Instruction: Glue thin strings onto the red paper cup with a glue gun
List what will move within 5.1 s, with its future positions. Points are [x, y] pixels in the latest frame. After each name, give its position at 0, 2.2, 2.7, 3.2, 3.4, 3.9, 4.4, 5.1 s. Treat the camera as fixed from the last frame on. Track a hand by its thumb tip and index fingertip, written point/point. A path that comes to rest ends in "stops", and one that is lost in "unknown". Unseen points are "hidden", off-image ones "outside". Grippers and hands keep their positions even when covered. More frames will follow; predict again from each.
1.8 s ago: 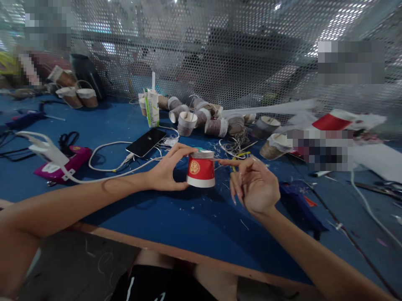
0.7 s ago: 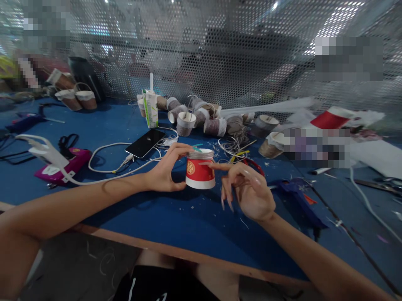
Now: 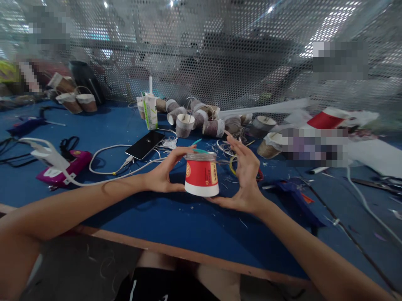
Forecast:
red paper cup with string wrapping: [202, 176] [193, 160] [196, 170] [192, 162] stops
blue glue gun: [296, 201] [316, 192] [278, 140] [252, 178] [247, 181] [238, 182] [239, 182] [246, 180]
left hand: [189, 191]/[194, 154] [186, 175]/[187, 143] [190, 185]/[196, 153] [193, 179]/[191, 148] [193, 180]/[192, 149] [194, 181]/[194, 151] [195, 182]/[195, 150] [194, 179]/[193, 148]
right hand: [207, 195]/[234, 145] [310, 193]/[325, 192] [267, 142]/[258, 160] [225, 176]/[230, 181] [224, 177]/[229, 186] [220, 179]/[222, 188] [222, 179]/[225, 191] [226, 177]/[234, 188]

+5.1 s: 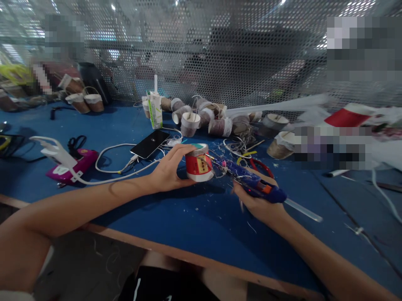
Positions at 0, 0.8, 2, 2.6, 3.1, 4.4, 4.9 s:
red paper cup with string wrapping: [199, 163] [199, 163] [198, 167] [199, 173] [199, 173] [203, 172] [204, 175]
blue glue gun: [255, 182] [254, 170] [297, 209] stops
left hand: [199, 180]/[198, 147] [198, 179]/[195, 146] [195, 187]/[195, 148] [197, 194]/[199, 154] [197, 192]/[201, 156] [197, 191]/[198, 153] [194, 194]/[198, 153]
right hand: [233, 178]/[242, 191] [243, 171]/[253, 180] [237, 169]/[230, 184] [239, 174]/[228, 188] [259, 162]/[243, 182] [252, 167]/[242, 188] [264, 156]/[255, 166]

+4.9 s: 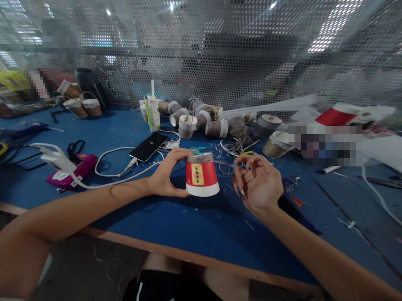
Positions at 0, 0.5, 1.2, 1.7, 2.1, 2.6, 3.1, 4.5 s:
red paper cup with string wrapping: [202, 176] [204, 178] [196, 162] [196, 161] [196, 161] [196, 162] [196, 163] [197, 168]
left hand: [193, 194]/[195, 154] [194, 196]/[200, 155] [190, 168]/[191, 146] [189, 168]/[191, 145] [189, 169]/[191, 146] [188, 170]/[192, 146] [188, 170]/[192, 146] [200, 182]/[195, 149]
right hand: [258, 155]/[250, 166] [209, 194]/[219, 152] [221, 194]/[220, 177] [219, 201]/[212, 190] [224, 198]/[214, 194] [227, 192]/[221, 189] [220, 194]/[216, 186] [200, 176]/[210, 179]

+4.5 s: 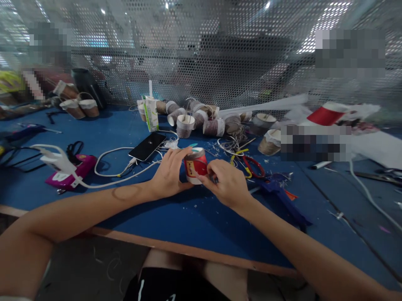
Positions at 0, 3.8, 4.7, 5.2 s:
blue glue gun: [281, 197] [243, 178] [248, 178] [251, 176]
right hand: [199, 174]/[208, 177] [226, 179]/[229, 186] [230, 179]/[235, 187] [233, 176]/[240, 186]

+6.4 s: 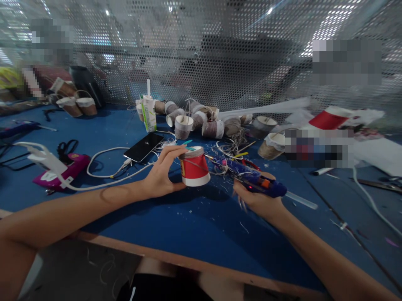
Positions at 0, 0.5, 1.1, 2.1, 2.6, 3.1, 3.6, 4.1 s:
blue glue gun: [252, 177] [252, 176] [296, 192] [291, 211] stops
left hand: [191, 179]/[190, 150] [191, 181]/[189, 150] [192, 183]/[186, 146] [190, 186]/[188, 148] [192, 194]/[192, 152] [191, 190]/[192, 154] [190, 187]/[194, 155] [190, 184]/[196, 157]
right hand: [234, 180]/[244, 190] [235, 179]/[248, 188] [277, 190]/[297, 205] [236, 166]/[223, 182] [243, 158]/[229, 175] [232, 174]/[222, 189] [238, 172]/[228, 184] [230, 183]/[217, 187]

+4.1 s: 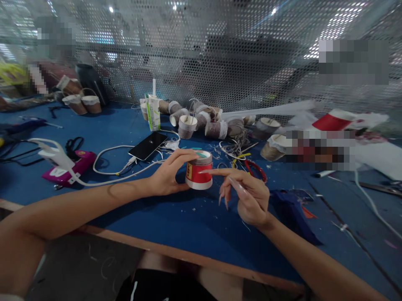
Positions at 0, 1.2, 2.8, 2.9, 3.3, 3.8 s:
left hand: [194, 183]/[201, 157] [194, 185]/[199, 155] [194, 190]/[195, 149] [195, 191]/[196, 150] [195, 190]/[197, 149] [192, 178]/[197, 147]
right hand: [235, 183]/[221, 186] [231, 177]/[219, 185] [241, 167]/[245, 150] [229, 176]/[243, 145] [201, 193]/[223, 153] unknown

